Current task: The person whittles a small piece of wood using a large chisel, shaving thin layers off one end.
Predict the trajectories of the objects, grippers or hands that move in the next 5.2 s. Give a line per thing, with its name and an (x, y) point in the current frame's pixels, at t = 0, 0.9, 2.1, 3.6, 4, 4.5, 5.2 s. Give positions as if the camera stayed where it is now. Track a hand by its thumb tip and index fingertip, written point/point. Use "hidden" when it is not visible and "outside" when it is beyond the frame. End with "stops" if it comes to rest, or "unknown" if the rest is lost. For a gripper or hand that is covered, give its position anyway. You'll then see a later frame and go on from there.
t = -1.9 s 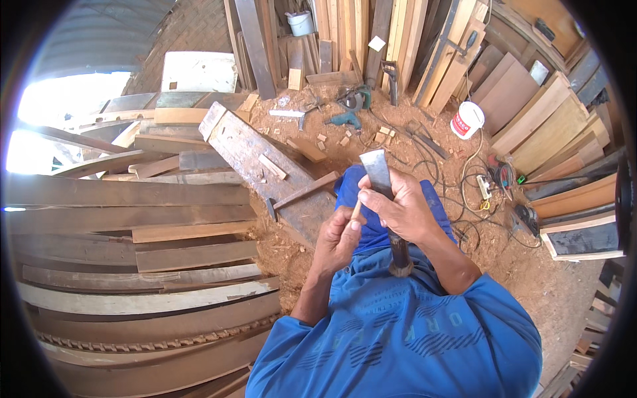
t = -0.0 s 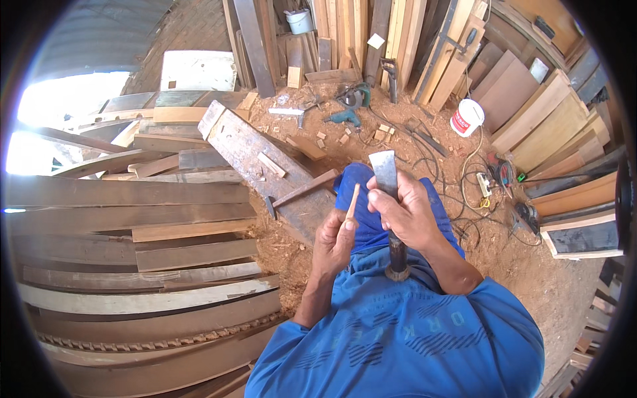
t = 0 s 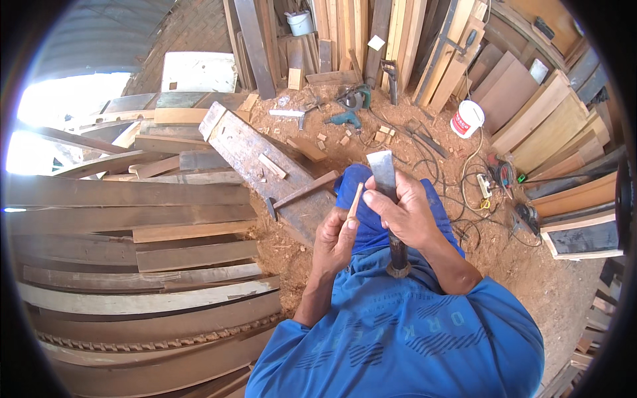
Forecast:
large chisel with dark handle: (391, 214) (360, 251) (358, 256) (369, 252) (366, 255) (389, 218) (380, 237)
small thin wooden peg: (354, 205) (342, 168) (340, 171) (349, 211) (342, 195) (351, 218) (347, 192)
left hand: (350, 219)/(355, 228) (334, 184)/(347, 188) (327, 184)/(341, 187) (345, 215)/(356, 219) (338, 206)/(346, 198) (353, 229)/(355, 228) (340, 202)/(355, 214)
right hand: (374, 193)/(372, 191) (348, 206)/(339, 215) (343, 217)/(338, 227) (361, 209)/(350, 221) (354, 218)/(346, 232) (373, 194)/(371, 196) (380, 186)/(367, 189)

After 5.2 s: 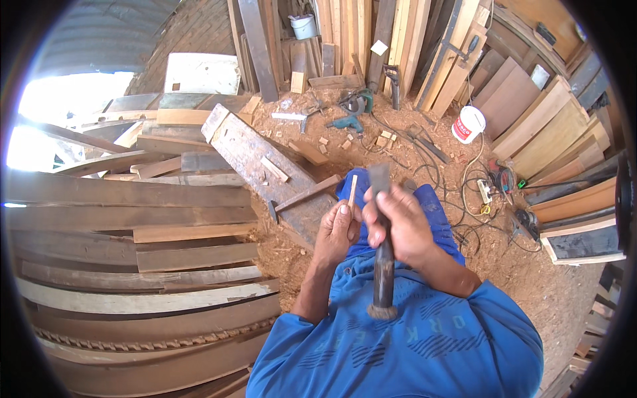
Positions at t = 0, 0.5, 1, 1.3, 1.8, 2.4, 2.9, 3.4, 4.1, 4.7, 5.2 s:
large chisel with dark handle: (383, 242) (410, 255) (366, 255) (375, 258) (392, 217) (386, 228) (360, 258) (392, 248) (363, 263) (388, 254) (363, 257)
small thin wooden peg: (351, 196) (369, 249) (349, 193) (354, 206) (362, 218) (348, 185) (343, 177) (358, 227) (341, 185) (365, 225) (341, 173)
left hand: (344, 206)/(358, 219) (357, 246)/(365, 246) (345, 204)/(357, 201) (351, 221)/(360, 213) (362, 226)/(367, 225) (344, 200)/(355, 202) (334, 193)/(346, 192) (352, 236)/(360, 247) (333, 204)/(345, 209) (357, 235)/(369, 243) (327, 185)/(345, 197)
right hand: (385, 191)/(372, 193) (412, 210)/(397, 219) (359, 209)/(349, 218) (367, 220)/(356, 230) (370, 196)/(372, 197) (388, 182)/(375, 178) (347, 215)/(340, 225) (391, 207)/(379, 217) (349, 229)/(342, 237) (387, 219)/(377, 224) (350, 216)/(345, 223)

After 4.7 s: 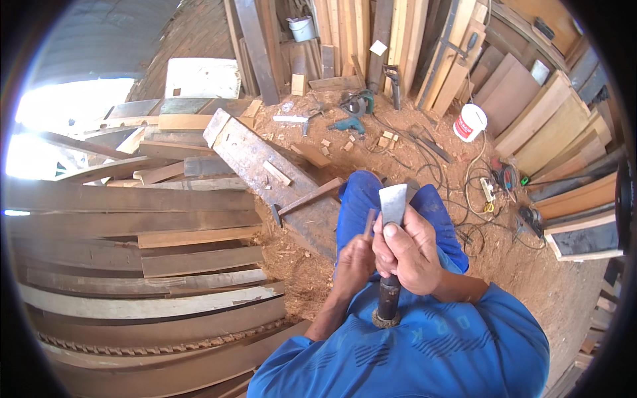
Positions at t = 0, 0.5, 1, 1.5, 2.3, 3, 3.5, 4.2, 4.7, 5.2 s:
large chisel with dark handle: (391, 256) (366, 259) (393, 236) (388, 220) (372, 263) (362, 258) (370, 263) (367, 264) (383, 255) (362, 258)
small thin wooden peg: (368, 227) (345, 175) (348, 214) (356, 194) (351, 197) (336, 173) (345, 187) (343, 186) (344, 217) (338, 172)
left hand: (361, 236)/(372, 244) (331, 187)/(348, 199) (340, 223)/(354, 238) (345, 205)/(365, 216) (344, 214)/(357, 215) (321, 187)/(342, 195) (342, 212)/(356, 226) (331, 198)/(344, 204) (339, 227)/(351, 238) (321, 182)/(339, 190)
right hand: (391, 221)/(381, 226) (354, 218)/(349, 225) (385, 205)/(376, 206) (380, 178)/(372, 185) (361, 226)/(354, 238) (349, 214)/(343, 224) (360, 226)/(354, 237) (350, 228)/(345, 239) (379, 221)/(370, 232) (346, 218)/(341, 229)

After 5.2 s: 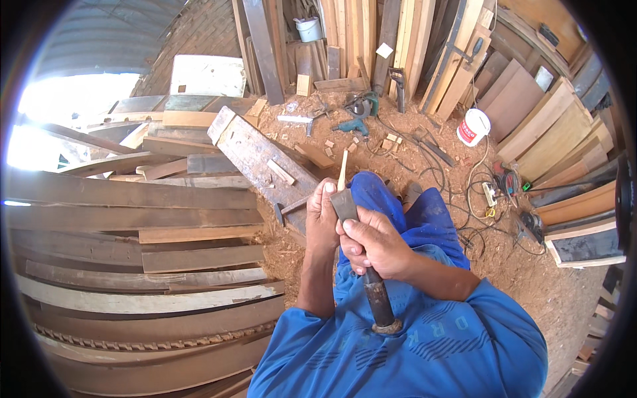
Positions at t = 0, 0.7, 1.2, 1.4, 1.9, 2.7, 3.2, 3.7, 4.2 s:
large chisel with dark handle: (364, 260) (393, 248) (361, 263) (365, 267) (387, 253) (370, 265) (367, 253) (381, 254) (380, 249)
small thin wooden peg: (341, 174) (334, 205) (336, 180) (340, 191) (346, 214) (345, 193) (336, 185) (366, 234) (311, 187)
left hand: (324, 184)/(342, 192) (325, 217)/(343, 226) (320, 190)/(339, 194) (328, 204)/(342, 215) (343, 225)/(354, 239) (342, 215)/(351, 225) (321, 196)/(342, 206) (354, 235)/(359, 245) (312, 200)/(317, 197)
right hand: (349, 219)/(344, 231) (386, 211)/(379, 221) (343, 223)/(339, 234) (346, 231)/(343, 243) (380, 216)/(374, 227) (362, 227)/(356, 239) (353, 214)/(348, 223) (377, 220)/(369, 230) (373, 229)/(366, 228)

